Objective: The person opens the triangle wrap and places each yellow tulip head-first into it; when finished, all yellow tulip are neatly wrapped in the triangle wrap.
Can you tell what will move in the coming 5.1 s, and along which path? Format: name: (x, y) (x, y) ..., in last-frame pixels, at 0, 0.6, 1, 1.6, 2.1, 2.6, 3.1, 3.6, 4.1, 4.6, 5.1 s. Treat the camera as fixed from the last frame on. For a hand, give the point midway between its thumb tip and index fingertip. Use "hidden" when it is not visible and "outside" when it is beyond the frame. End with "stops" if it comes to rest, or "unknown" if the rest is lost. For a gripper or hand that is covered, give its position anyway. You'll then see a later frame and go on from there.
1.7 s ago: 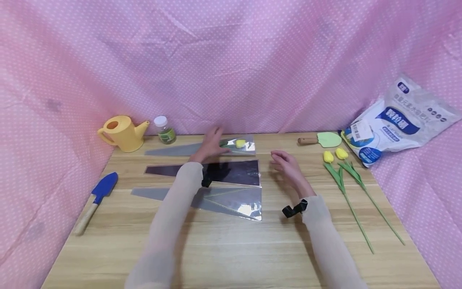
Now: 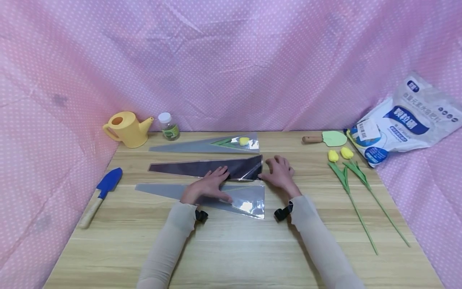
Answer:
left hand: (228, 186) (231, 186) (242, 175) (248, 165) (249, 165) (244, 169) (246, 170) (247, 168) (244, 168) stops
right hand: (262, 169) (256, 161) (257, 159) (255, 158) (255, 158) (255, 160) (250, 161) (252, 162) (255, 166) stops

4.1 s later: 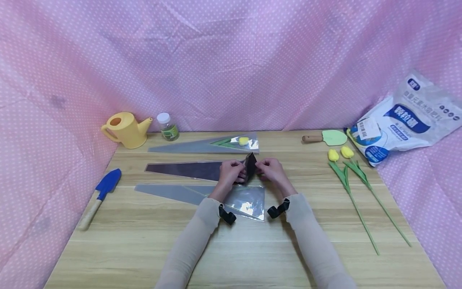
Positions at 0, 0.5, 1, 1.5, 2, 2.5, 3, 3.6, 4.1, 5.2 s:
right hand: (255, 166) (257, 167) (257, 165) (276, 162) (314, 165) (342, 173) (354, 184) (354, 198) (354, 200) (341, 194)

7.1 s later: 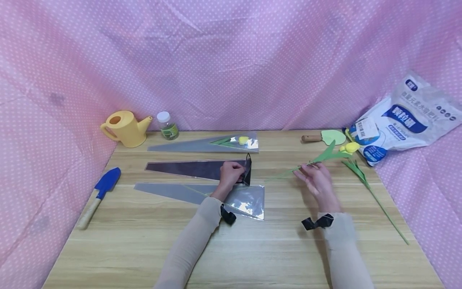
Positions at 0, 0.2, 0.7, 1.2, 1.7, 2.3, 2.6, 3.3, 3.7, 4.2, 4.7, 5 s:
yellow tulip: (308, 164) (304, 161) (297, 156) (295, 158) (296, 158) (293, 158) (289, 159) (285, 159) (280, 160) (271, 161) (264, 163) (261, 162)
left hand: (244, 170) (244, 170) (244, 170) (244, 170) (245, 168) (244, 163) (247, 164) (246, 164) (247, 164) stops
right hand: (306, 165) (302, 161) (292, 157) (290, 157) (293, 156) (288, 156) (284, 157) (295, 151) (289, 153) (278, 156) (268, 158) (272, 157)

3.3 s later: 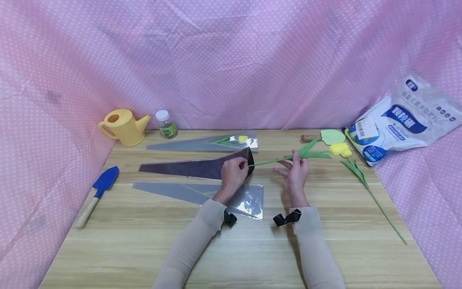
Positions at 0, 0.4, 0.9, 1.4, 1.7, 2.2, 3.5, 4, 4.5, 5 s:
yellow tulip: (284, 159) (279, 159) (270, 161) (264, 162) (260, 161) (257, 161) (250, 162) (248, 161) (244, 162) (238, 163)
right hand: (295, 151) (289, 153) (277, 156) (268, 158) (271, 156) (276, 156) (265, 159) (273, 157) (270, 160) (263, 162)

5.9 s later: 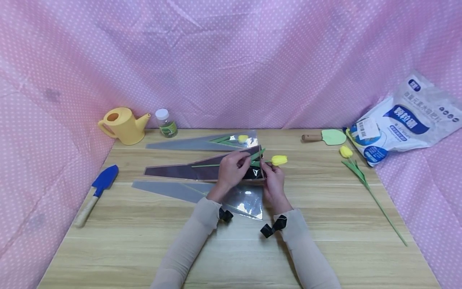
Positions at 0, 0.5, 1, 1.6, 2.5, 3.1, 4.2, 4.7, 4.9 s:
yellow tulip: (237, 164) (238, 163) (239, 163) (239, 163) (245, 162) (238, 165) (224, 167) (221, 168) (218, 168)
left hand: (249, 157) (235, 165) (232, 165) (233, 164) stops
right hand: (262, 162) (265, 162) (266, 159) (267, 159) (288, 152) (285, 155) (274, 158) stops

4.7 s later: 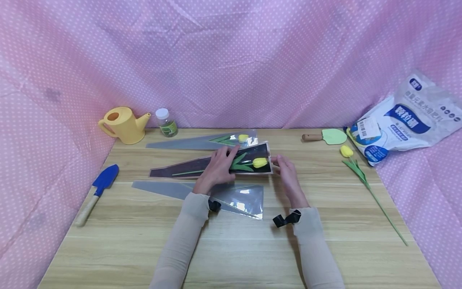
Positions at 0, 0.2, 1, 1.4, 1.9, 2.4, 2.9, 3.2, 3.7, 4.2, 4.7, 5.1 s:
dark triangular flower wrap: (212, 167) (211, 167) (208, 167) (205, 164) (204, 162) stops
yellow tulip: (221, 168) (218, 168) (210, 169) (207, 167) (206, 164) stops
left hand: (235, 160) (235, 160) (233, 160) (231, 160) (229, 160) (228, 160) (230, 155) (228, 164) (226, 195) (232, 211) (233, 217) (233, 216)
right hand: (274, 158) (272, 157) (263, 169) (260, 171) (258, 170) (258, 169) (261, 171) (266, 184) (267, 201) (263, 204) (263, 204) (257, 197)

